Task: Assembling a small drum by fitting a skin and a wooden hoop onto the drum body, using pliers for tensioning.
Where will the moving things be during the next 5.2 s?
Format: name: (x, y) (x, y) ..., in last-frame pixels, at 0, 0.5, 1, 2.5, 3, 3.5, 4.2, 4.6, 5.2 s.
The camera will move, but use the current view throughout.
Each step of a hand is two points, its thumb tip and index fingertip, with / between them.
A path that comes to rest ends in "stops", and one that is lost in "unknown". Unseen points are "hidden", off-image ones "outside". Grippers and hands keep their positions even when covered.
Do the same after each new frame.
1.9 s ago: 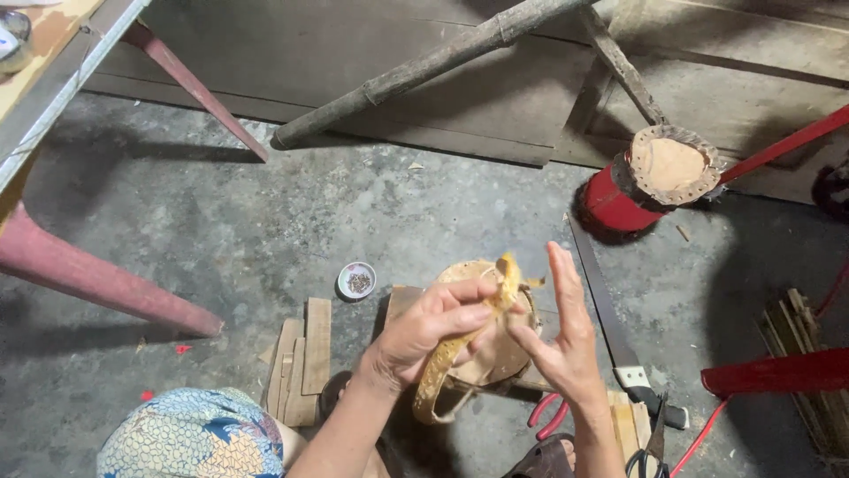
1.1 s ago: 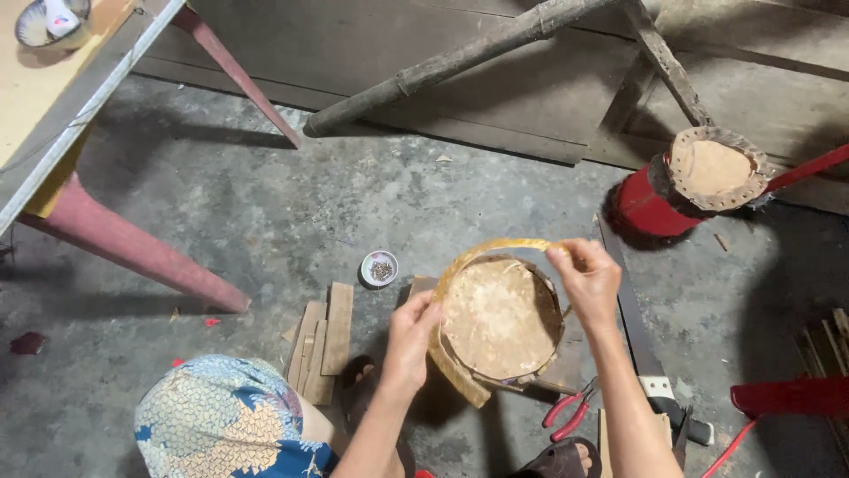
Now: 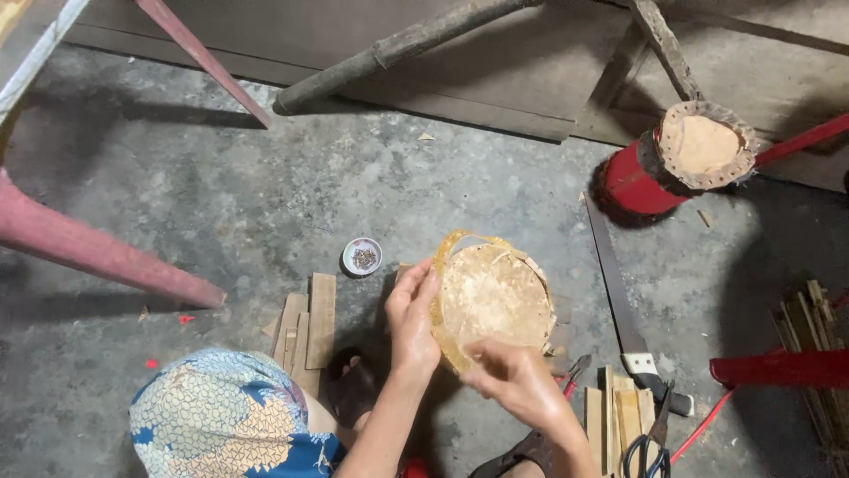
long yellow hoop strip: (456, 236) (465, 242) (470, 236) (461, 240) (460, 239) (458, 242) (460, 247) (472, 241) (481, 254)
left hand: (434, 278)/(435, 262) (444, 302)/(441, 276) (445, 302)/(442, 279) (442, 308)/(430, 280) (454, 315)/(448, 298) (501, 371)/(445, 300) stops
right hand: (468, 381)/(466, 352) (484, 368)/(481, 349) (486, 375)/(479, 353) (496, 379)/(498, 361) (495, 379)/(497, 363) (497, 381)/(497, 364) (469, 233)/(462, 235) (494, 225)/(493, 226) (503, 249)/(507, 245)

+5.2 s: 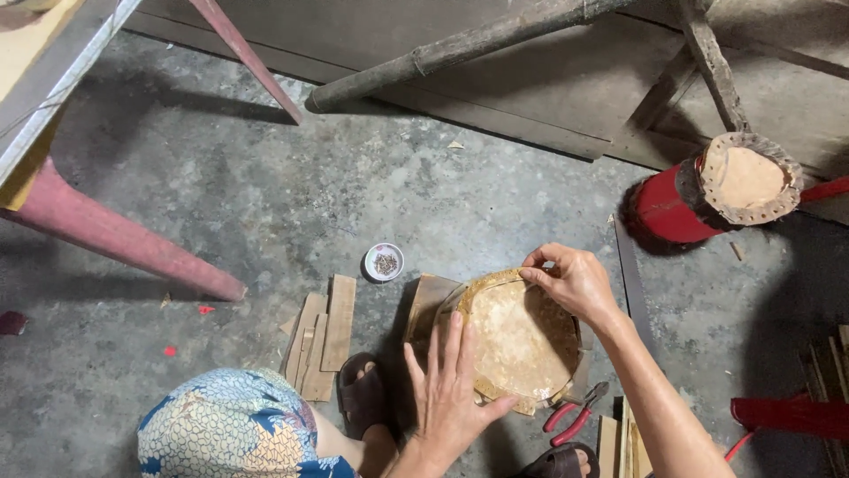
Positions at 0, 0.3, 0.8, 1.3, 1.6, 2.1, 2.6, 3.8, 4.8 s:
long yellow hoop strip: (501, 278) (498, 280) (476, 292) (470, 296) (462, 300) (466, 298) (465, 299) (494, 278) (489, 278)
left hand: (517, 399)/(468, 324) (516, 400)/(469, 324) (516, 401)/(469, 324) (519, 403)/(470, 324) (519, 399)/(470, 325) (517, 398)/(469, 323) (520, 393)/(470, 323) (515, 395)/(473, 317) (515, 392)/(475, 304)
right hand: (525, 274)/(529, 270) (538, 272)/(512, 254) (493, 293)/(483, 278) (480, 295)/(487, 286) (476, 316)/(467, 294) (474, 308)/(477, 301) (476, 308)/(482, 292) (517, 279)/(510, 270) (509, 280)/(512, 272)

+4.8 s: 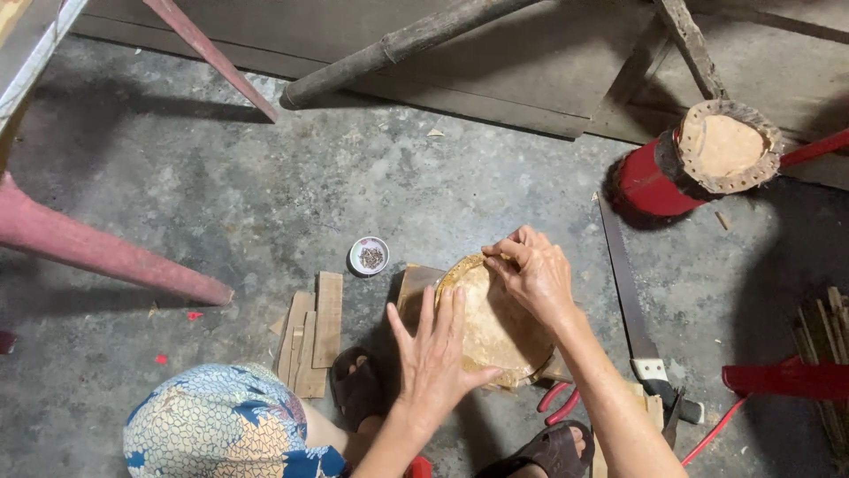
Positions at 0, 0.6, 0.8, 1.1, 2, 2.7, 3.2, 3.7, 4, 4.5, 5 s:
long yellow hoop strip: (468, 263) (474, 258) (476, 258) (477, 255) (488, 253) (491, 255) (490, 254) (495, 253) (494, 252) stops
left hand: (502, 375)/(456, 290) (510, 371)/(460, 286) (516, 331)/(474, 266) (493, 297)/(478, 258) (489, 259)/(478, 254) (486, 256)/(482, 254) (490, 257)/(483, 252) (484, 256)/(481, 254) (482, 257)/(480, 254) (475, 262)/(480, 249) (482, 263)/(482, 253)
right hand: (488, 263)/(490, 255) (492, 257)/(492, 252) (492, 257)/(491, 253) (495, 258)/(488, 252) (496, 257)/(488, 247) (503, 255)/(492, 246) (506, 254)/(494, 251) (505, 256)/(497, 261) (503, 258)/(496, 265) (503, 254)/(495, 248) (497, 255)/(499, 252)

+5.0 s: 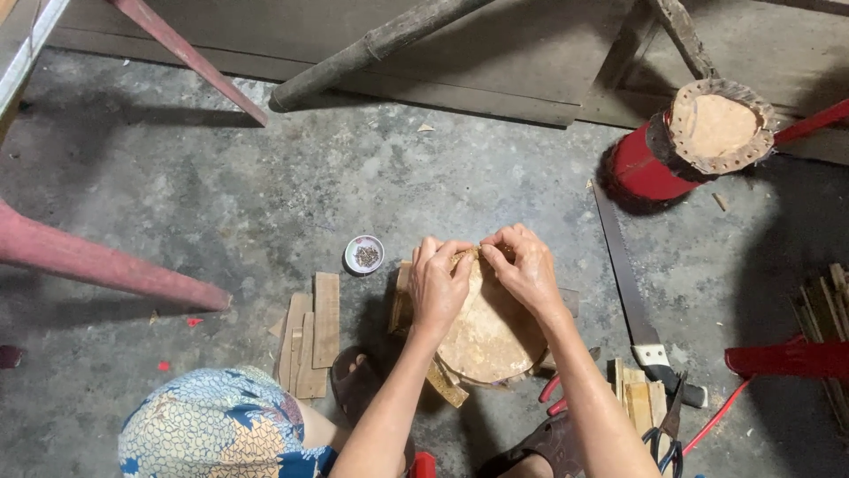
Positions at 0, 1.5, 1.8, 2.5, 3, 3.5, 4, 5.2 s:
long yellow hoop strip: (475, 252) (469, 254) (468, 256) (493, 255) (496, 253) (495, 255) (495, 254) (503, 255)
left hand: (469, 261)/(469, 251) (466, 260)/(456, 258) (465, 261)/(453, 260) (466, 259)/(470, 254) (465, 258)/(469, 251) (463, 258)/(467, 250) (463, 257)/(466, 250) (479, 255)/(489, 241)
right hand: (484, 251)/(486, 249) (476, 256)/(482, 253) (475, 256)/(482, 255) (530, 270)/(532, 262) (532, 268)/(531, 253) (523, 271)/(530, 270) stops

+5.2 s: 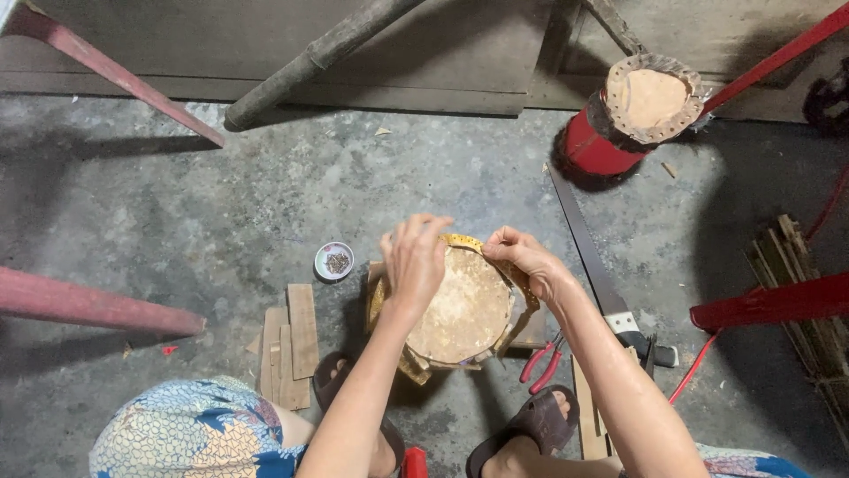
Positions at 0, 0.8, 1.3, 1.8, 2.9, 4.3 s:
long yellow hoop strip: (463, 242) (454, 240) (454, 239) (454, 237) (454, 232) (465, 215)
left hand: (440, 243)/(448, 230) (556, 360)/(524, 321) (555, 324)/(552, 309) (505, 357)/(507, 351) (490, 361)/(497, 307) (445, 346)/(468, 332)

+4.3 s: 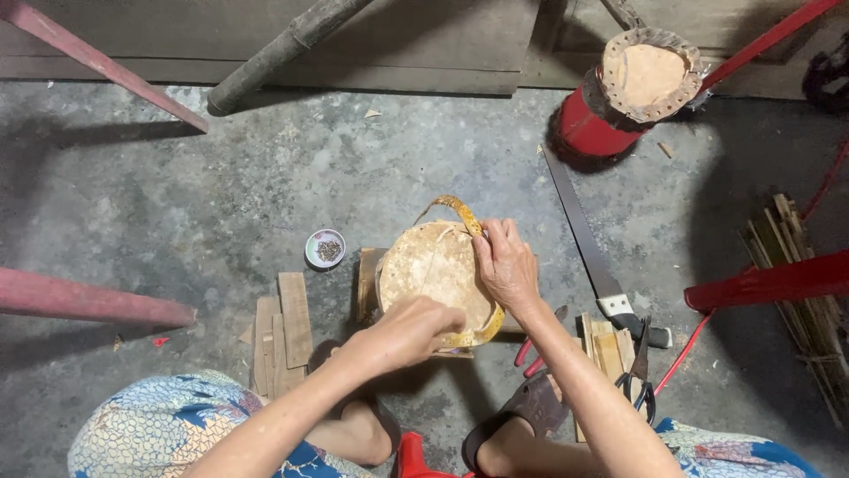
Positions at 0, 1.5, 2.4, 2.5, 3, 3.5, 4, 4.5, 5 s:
left hand: (438, 341)/(461, 325) (481, 321)/(478, 333) (487, 317)/(491, 300) (486, 317)/(489, 303) (455, 334)/(459, 331) (413, 361)/(410, 335) (385, 334)/(390, 324) (417, 342)/(404, 328) (419, 357)/(425, 349)
right hand: (477, 239)/(478, 231) (480, 240)/(484, 230) (484, 243)/(484, 236) (492, 247)/(484, 236) (485, 265)/(488, 233) stops

